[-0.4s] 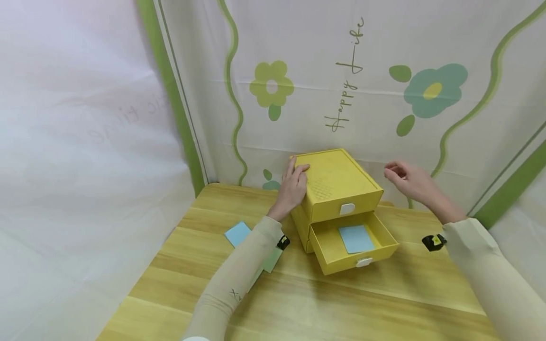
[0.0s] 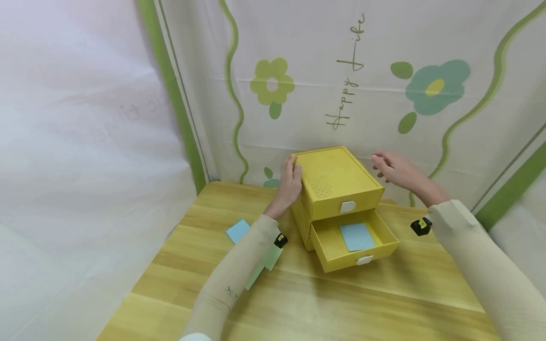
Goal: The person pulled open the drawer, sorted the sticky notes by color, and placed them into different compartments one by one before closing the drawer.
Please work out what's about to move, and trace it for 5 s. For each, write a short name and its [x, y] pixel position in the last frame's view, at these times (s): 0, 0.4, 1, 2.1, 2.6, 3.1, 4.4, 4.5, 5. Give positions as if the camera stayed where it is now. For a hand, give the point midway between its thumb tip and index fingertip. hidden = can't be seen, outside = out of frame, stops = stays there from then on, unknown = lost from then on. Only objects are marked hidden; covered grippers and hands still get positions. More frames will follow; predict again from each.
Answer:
blue sticky note: [239, 231] [239, 231] [239, 231] [239, 231] [239, 231] [250, 232] [247, 234] [250, 233] [254, 221]
left hand: [300, 160] [289, 170] [281, 191] [246, 213] [241, 224] [240, 230] [238, 229] [240, 227] [249, 216]
right hand: [374, 157] [370, 159] [360, 159] [355, 162] stops

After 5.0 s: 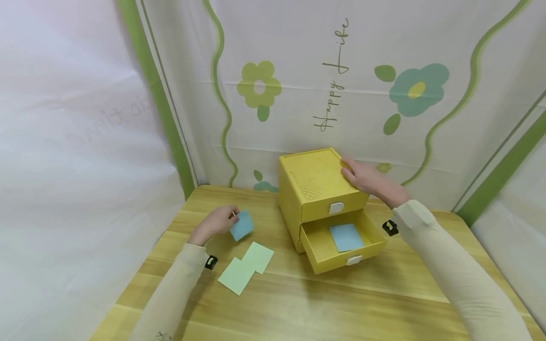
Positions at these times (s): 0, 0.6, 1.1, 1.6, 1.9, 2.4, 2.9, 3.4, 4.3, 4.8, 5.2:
blue sticky note: [241, 225] [253, 210] [268, 203] [278, 208] [278, 208] [291, 218] [313, 223] [324, 232] [327, 243] [327, 245] [326, 249]
left hand: [238, 220] [248, 208] [258, 202] [268, 207] [269, 209] [281, 215] [303, 222] [319, 228] [320, 240] [315, 240] [315, 240]

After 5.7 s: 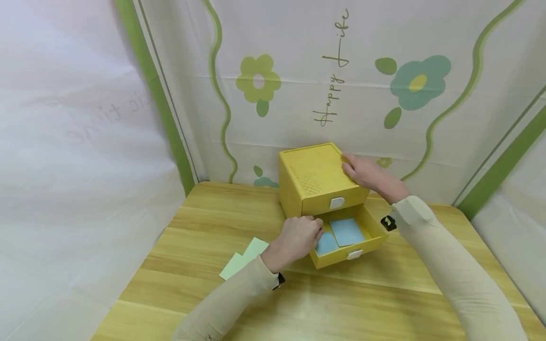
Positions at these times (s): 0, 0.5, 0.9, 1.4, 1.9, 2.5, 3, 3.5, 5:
left hand: [320, 235] [329, 232] [339, 242] [352, 259] [355, 270] [355, 267] [350, 262] stops

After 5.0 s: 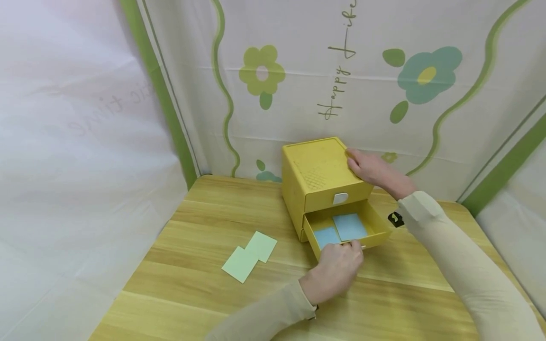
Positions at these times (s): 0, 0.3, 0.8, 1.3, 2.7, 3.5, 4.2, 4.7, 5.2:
yellow drawer with white handle: [346, 231] [346, 229] [345, 227] [343, 224] [340, 218] [339, 215] stops
left hand: [356, 256] [355, 256] [351, 250] [348, 243] [339, 231] [334, 225] stops

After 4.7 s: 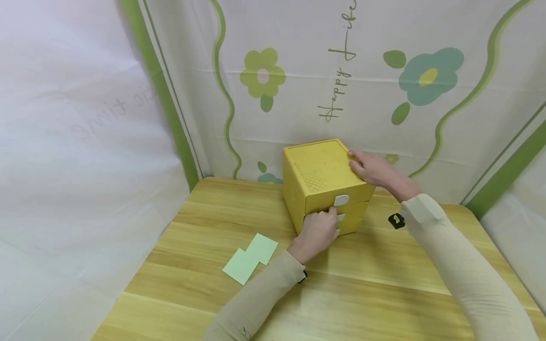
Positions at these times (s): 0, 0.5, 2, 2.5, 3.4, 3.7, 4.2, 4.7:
left hand: [336, 225] [336, 226] [336, 237] [333, 240] [334, 239] [335, 238] [336, 243] [337, 247]

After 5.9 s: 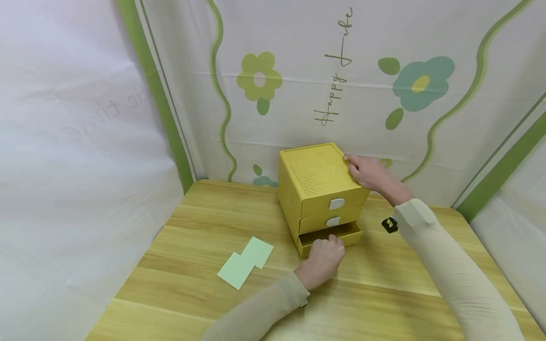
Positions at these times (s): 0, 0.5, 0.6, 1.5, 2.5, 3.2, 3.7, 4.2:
yellow drawer with white handle: [330, 238] [331, 240] [331, 241] [334, 245] [336, 252] stops
left hand: [335, 256] [336, 260] [336, 260] [342, 276] [350, 291] [352, 297] stops

